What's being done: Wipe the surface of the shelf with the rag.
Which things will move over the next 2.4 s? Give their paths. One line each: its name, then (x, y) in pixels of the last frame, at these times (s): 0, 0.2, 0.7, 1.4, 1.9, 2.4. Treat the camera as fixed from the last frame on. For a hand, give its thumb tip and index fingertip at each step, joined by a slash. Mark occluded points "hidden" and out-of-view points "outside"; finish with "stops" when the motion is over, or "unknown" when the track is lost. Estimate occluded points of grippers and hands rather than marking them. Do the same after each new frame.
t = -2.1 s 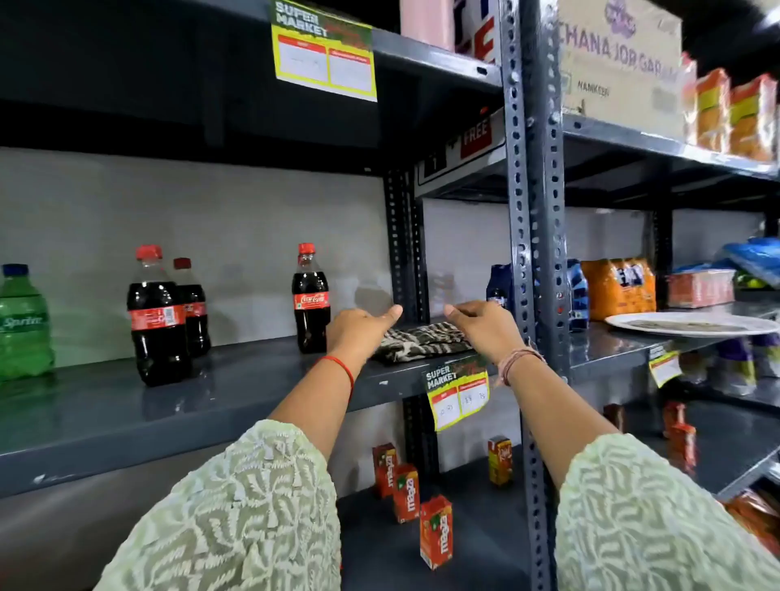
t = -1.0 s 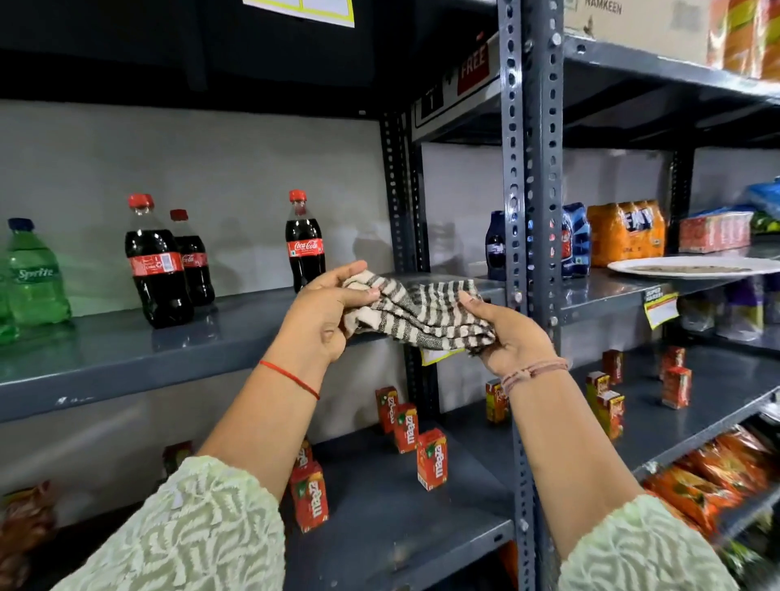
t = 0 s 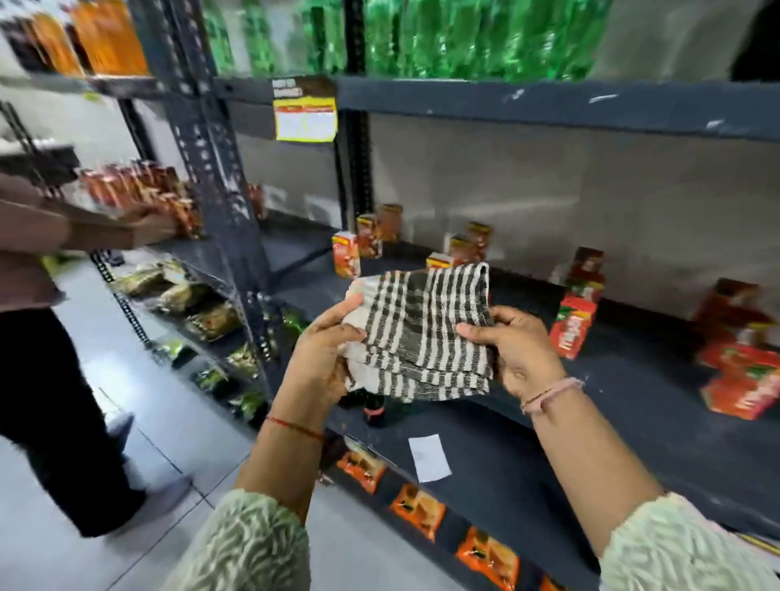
black and white checked rag: (418, 333) (363, 309) (319, 287) (328, 293) (350, 305) (385, 324)
left hand: (365, 340)/(370, 301) (318, 321)/(320, 291) (292, 288)/(301, 264) (291, 288)/(289, 278) (287, 294)/(290, 287) (304, 299)/(309, 294)
right hand: (455, 338)/(463, 319) (388, 310)/(394, 295) (339, 286)/(344, 280) (302, 282)/(298, 269) (317, 297)/(323, 286) (347, 311)/(361, 298)

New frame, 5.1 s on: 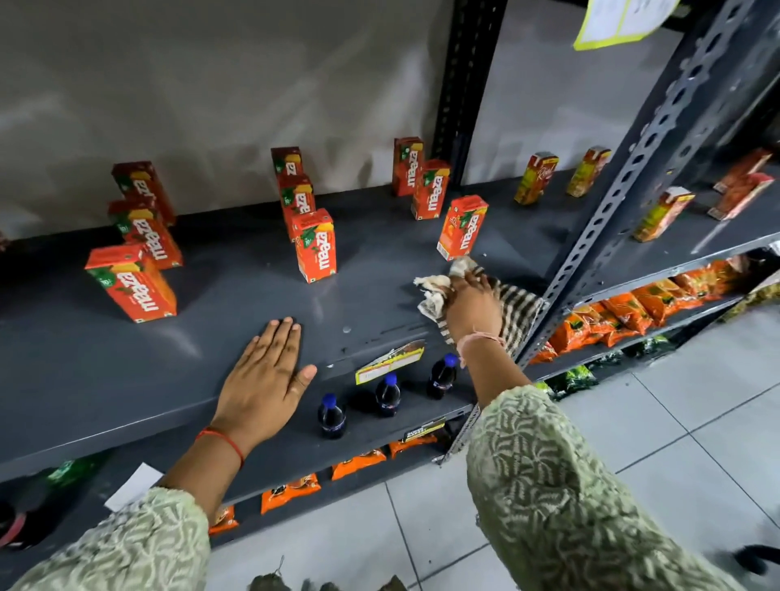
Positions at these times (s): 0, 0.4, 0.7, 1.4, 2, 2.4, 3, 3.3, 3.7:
black and white checked rag: (479, 307) (532, 320) (503, 273) (536, 333) (451, 315) (389, 234) (365, 211) (384, 245) (405, 322)
left hand: (312, 366)/(292, 321) (316, 368)/(293, 319) (343, 357)/(315, 326) (340, 366)/(315, 314) (331, 370)/(313, 319) (300, 343)/(273, 319) (274, 328)/(249, 322) (277, 326)/(249, 324) (260, 348)/(232, 318)
right hand: (456, 293)/(455, 270) (498, 296)/(518, 287) (495, 259)/(495, 249) (509, 317)/(526, 305) (446, 296)/(443, 282) (383, 205)/(380, 194) (322, 211)/(330, 190) (346, 252)/(346, 229) (361, 325)/(368, 308)

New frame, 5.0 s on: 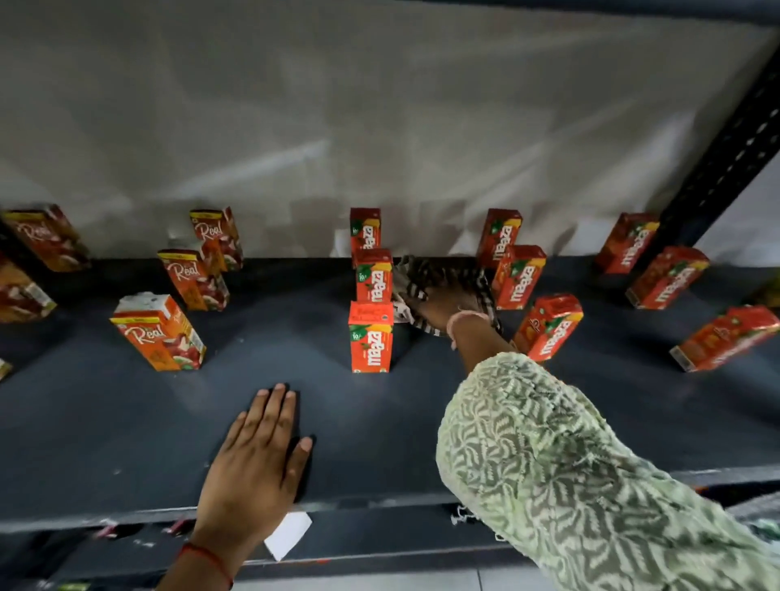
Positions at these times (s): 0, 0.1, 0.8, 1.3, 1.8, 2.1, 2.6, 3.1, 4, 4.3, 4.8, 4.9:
black and white checked rag: (444, 294) (446, 312) (436, 493) (258, 313) (291, 312) (262, 417) (52, 527) (123, 304) outside outside (178, 482) (220, 485)
left hand: (305, 429)/(286, 401) (308, 428)/(285, 402) (230, 478)/(227, 413) (80, 469)/(102, 425) (79, 460)/(104, 426) (69, 467)/(99, 420) outside outside outside outside outside outside
right hand: (396, 286)/(417, 268) (407, 307)/(418, 284) (389, 487)/(400, 463) (223, 294)/(256, 286) (245, 315)/(274, 288) (207, 418)/(229, 376) (33, 506)/(52, 480) (75, 310)/(110, 287) outside outside (128, 525)/(153, 464) (178, 520)/(193, 460)

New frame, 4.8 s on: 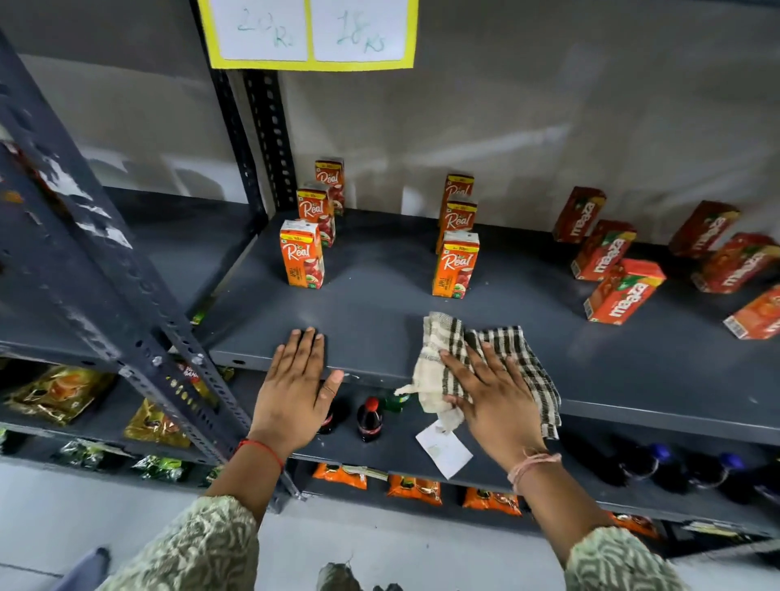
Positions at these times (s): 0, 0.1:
black and white checked rag: (481, 372) (512, 380)
left hand: (340, 372)/(317, 331) (374, 370)/(348, 341)
right hand: (451, 394)/(450, 359) (484, 398)/(480, 361)

